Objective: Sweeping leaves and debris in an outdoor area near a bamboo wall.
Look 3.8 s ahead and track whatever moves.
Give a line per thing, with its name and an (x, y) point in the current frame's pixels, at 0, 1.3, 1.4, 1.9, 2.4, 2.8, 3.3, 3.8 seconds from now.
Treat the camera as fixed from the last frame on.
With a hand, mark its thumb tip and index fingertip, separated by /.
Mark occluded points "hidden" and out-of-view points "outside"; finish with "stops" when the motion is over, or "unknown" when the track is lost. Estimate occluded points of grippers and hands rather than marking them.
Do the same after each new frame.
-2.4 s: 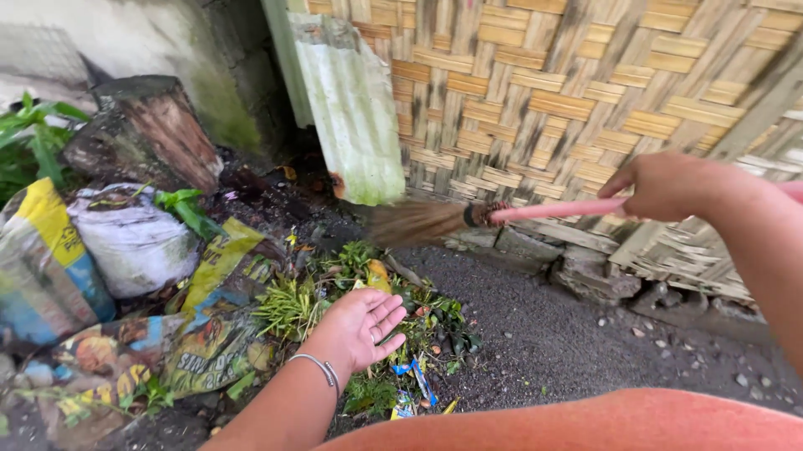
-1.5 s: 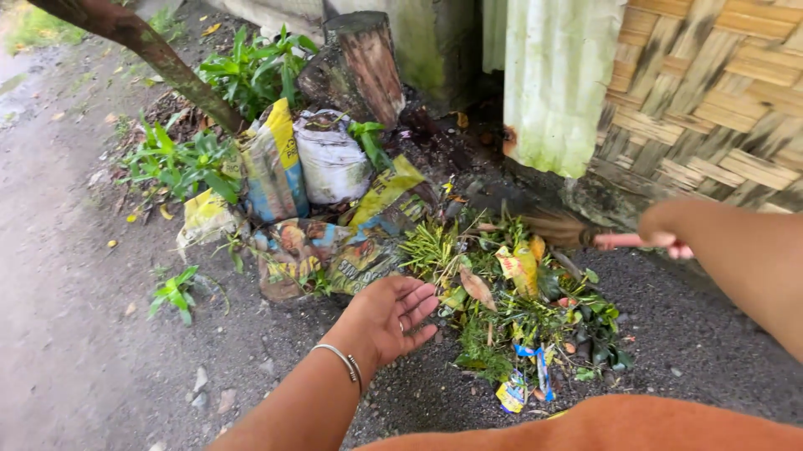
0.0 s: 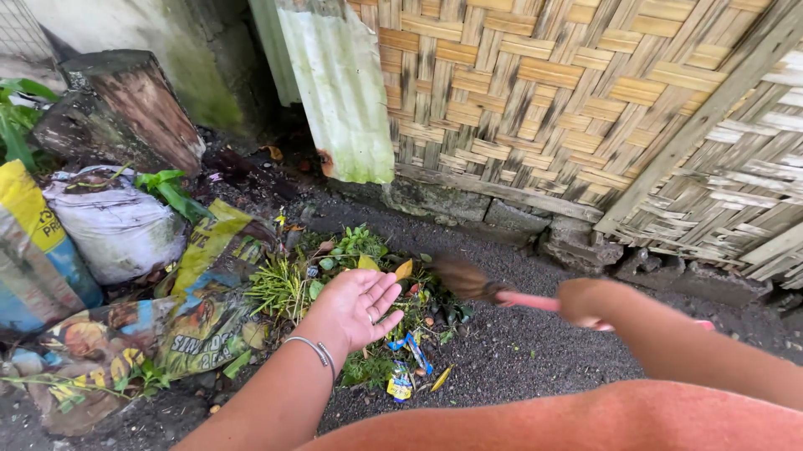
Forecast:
stick broom with pink handle: (524, 299) outside outside (558, 432) outside outside outside outside
pile of leaves and wrappers: (358, 301) (357, 449) (357, 449) (357, 449) (349, 353) (349, 327) stops
left hand: (374, 275)/(380, 274) outside outside outside outside outside outside outside
right hand: (566, 309)/(568, 313) outside outside outside outside outside outside outside

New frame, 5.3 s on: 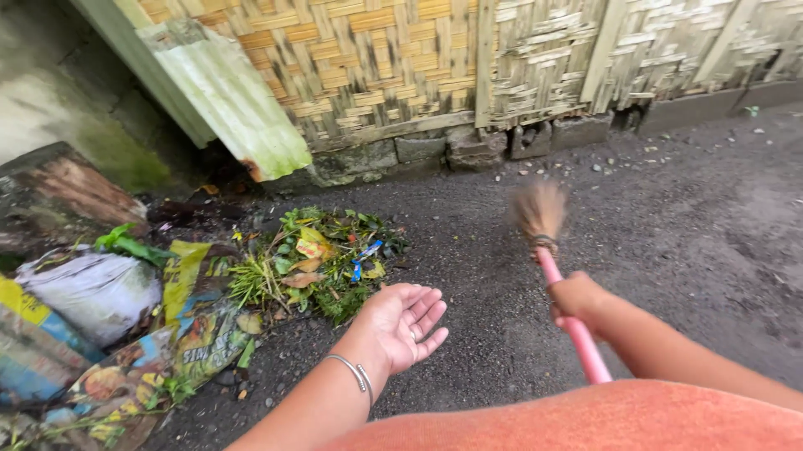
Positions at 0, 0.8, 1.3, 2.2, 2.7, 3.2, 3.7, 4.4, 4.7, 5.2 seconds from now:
stick broom with pink handle: (551, 268) (496, 298) (537, 251) (524, 276) (597, 285) (672, 384) (475, 403) outside (660, 397) outside
left hand: (419, 290)/(428, 289) (406, 284)/(412, 283) (376, 285)/(383, 283) (391, 277)/(400, 275) (434, 278)/(443, 277) (399, 320)/(408, 318) outside outside outside outside
right hand: (554, 294)/(551, 306) (522, 321)/(514, 310) (534, 275)/(532, 281) (543, 279)/(544, 282) (594, 302)/(591, 309) (705, 398)/(688, 408) (491, 413)/(489, 412) outside (661, 407)/(667, 415) outside

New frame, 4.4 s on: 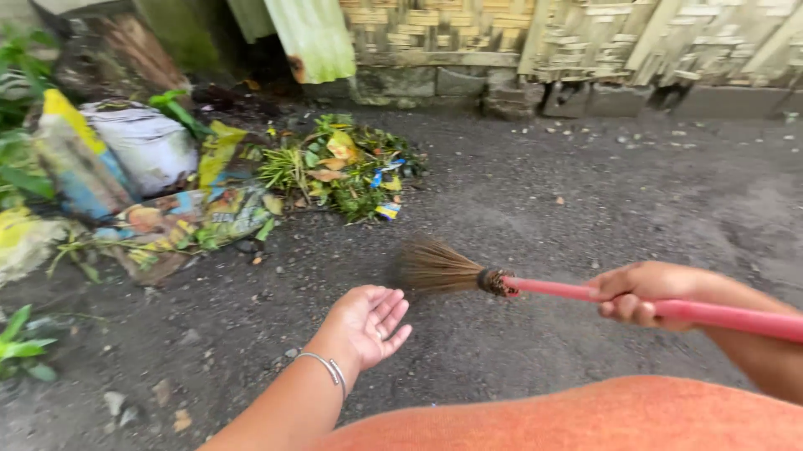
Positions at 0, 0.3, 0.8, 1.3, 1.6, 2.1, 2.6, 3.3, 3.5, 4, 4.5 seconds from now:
stick broom with pink handle: (552, 288) (619, 270) (433, 289) (538, 294) (587, 308) (436, 330) (481, 334) (527, 359) (567, 382) (505, 334) (468, 353)
left hand: (382, 292)/(391, 289) (445, 276)/(453, 276) (426, 312)/(434, 312) (562, 287)/(564, 292) (607, 316)/(603, 322) (465, 331)/(470, 342) (520, 346)/(517, 357) (562, 382)/(571, 396) (578, 392)/(574, 408) (562, 365)/(571, 378) (488, 358)/(497, 370)
right hand: (600, 290)/(587, 293) (618, 277)/(621, 283) (444, 302)/(447, 309) (644, 327)/(624, 331) (640, 388)/(642, 396) (463, 380)/(474, 391) (486, 406)/(491, 404) outside outside (606, 432)/(613, 426) (509, 420)/(525, 420)

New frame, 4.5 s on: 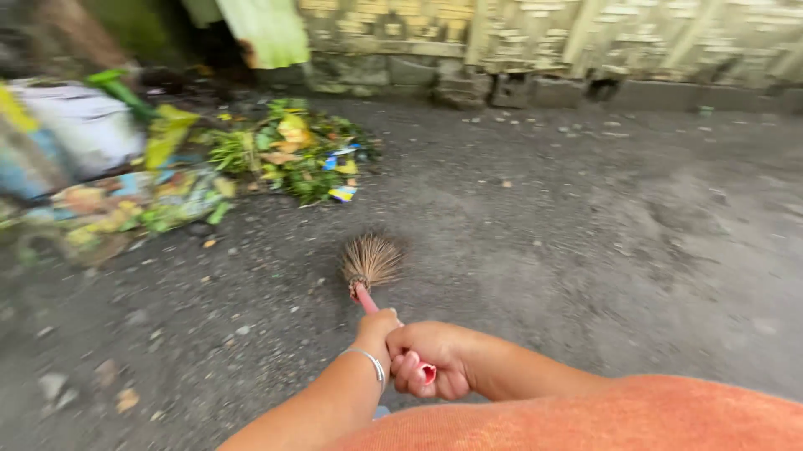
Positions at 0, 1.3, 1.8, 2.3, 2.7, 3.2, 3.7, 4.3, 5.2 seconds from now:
stick broom with pink handle: (369, 303) (193, 304) (175, 302) (214, 288) (130, 303) (173, 291) (179, 302) (232, 262) (385, 255)
left hand: (396, 315)/(404, 325) (274, 322)/(276, 327) (223, 300)/(228, 313) (270, 306)/(276, 325) (179, 312)/(184, 318) (249, 305)/(260, 313) (234, 316)/(234, 324) (258, 290)/(269, 303) (187, 287)/(196, 286)
right hand: (392, 355)/(405, 352) (179, 367)/(178, 375) (157, 352)/(166, 345) (192, 367)/(195, 363) (99, 359)/(104, 356) (189, 351)/(195, 360) (149, 356)/(154, 353) (286, 360)/(301, 325) (428, 325)/(437, 297)

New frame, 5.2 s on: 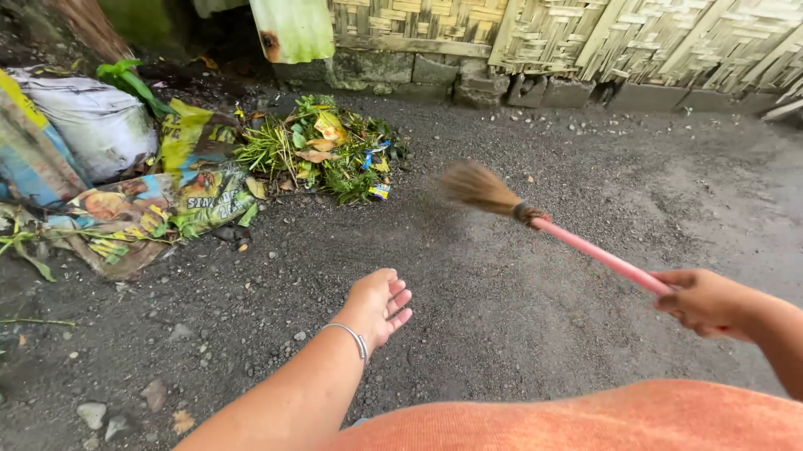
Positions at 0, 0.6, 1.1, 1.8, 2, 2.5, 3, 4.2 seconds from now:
stick broom with pink handle: (577, 242) (461, 268) (526, 272) (474, 275) (403, 271) (336, 256) (382, 296) (505, 414)
left hand: (393, 276)/(395, 276) (472, 289)/(457, 301) (459, 295)/(456, 308) (491, 290)/(499, 300) (429, 285)/(439, 288) (373, 267)/(383, 268) (380, 328)/(387, 339) outside
right hand: (658, 309)/(645, 282) (528, 336)/(513, 304) (549, 333)/(549, 319) (470, 317)/(462, 312) (431, 317)/(414, 314) (384, 294)/(366, 291) (370, 357)/(364, 349) outside

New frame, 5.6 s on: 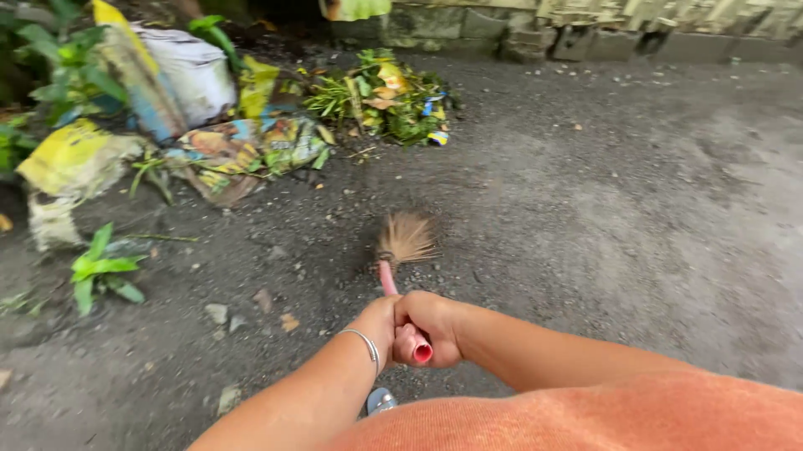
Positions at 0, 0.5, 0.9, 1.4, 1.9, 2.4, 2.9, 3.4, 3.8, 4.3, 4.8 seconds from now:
stick broom with pink handle: (388, 279) (394, 245) (380, 350) (409, 388) outside (291, 417) (288, 409) (129, 351) (211, 386) (167, 346) (214, 338)
left hand: (417, 299)/(413, 314) (434, 299)/(431, 306) (398, 384)/(378, 396) outside outside outside (306, 404)/(267, 441) (207, 379)/(215, 395) (237, 402)/(231, 423) (246, 395)/(251, 418) (266, 348)/(262, 364)
right hand: (397, 323)/(405, 322) (400, 328)/(413, 334) (359, 406)/(355, 405) outside outside outside (247, 416)/outside (102, 415)/outside (147, 416)/outside (158, 424)/outside (188, 360)/(205, 393)

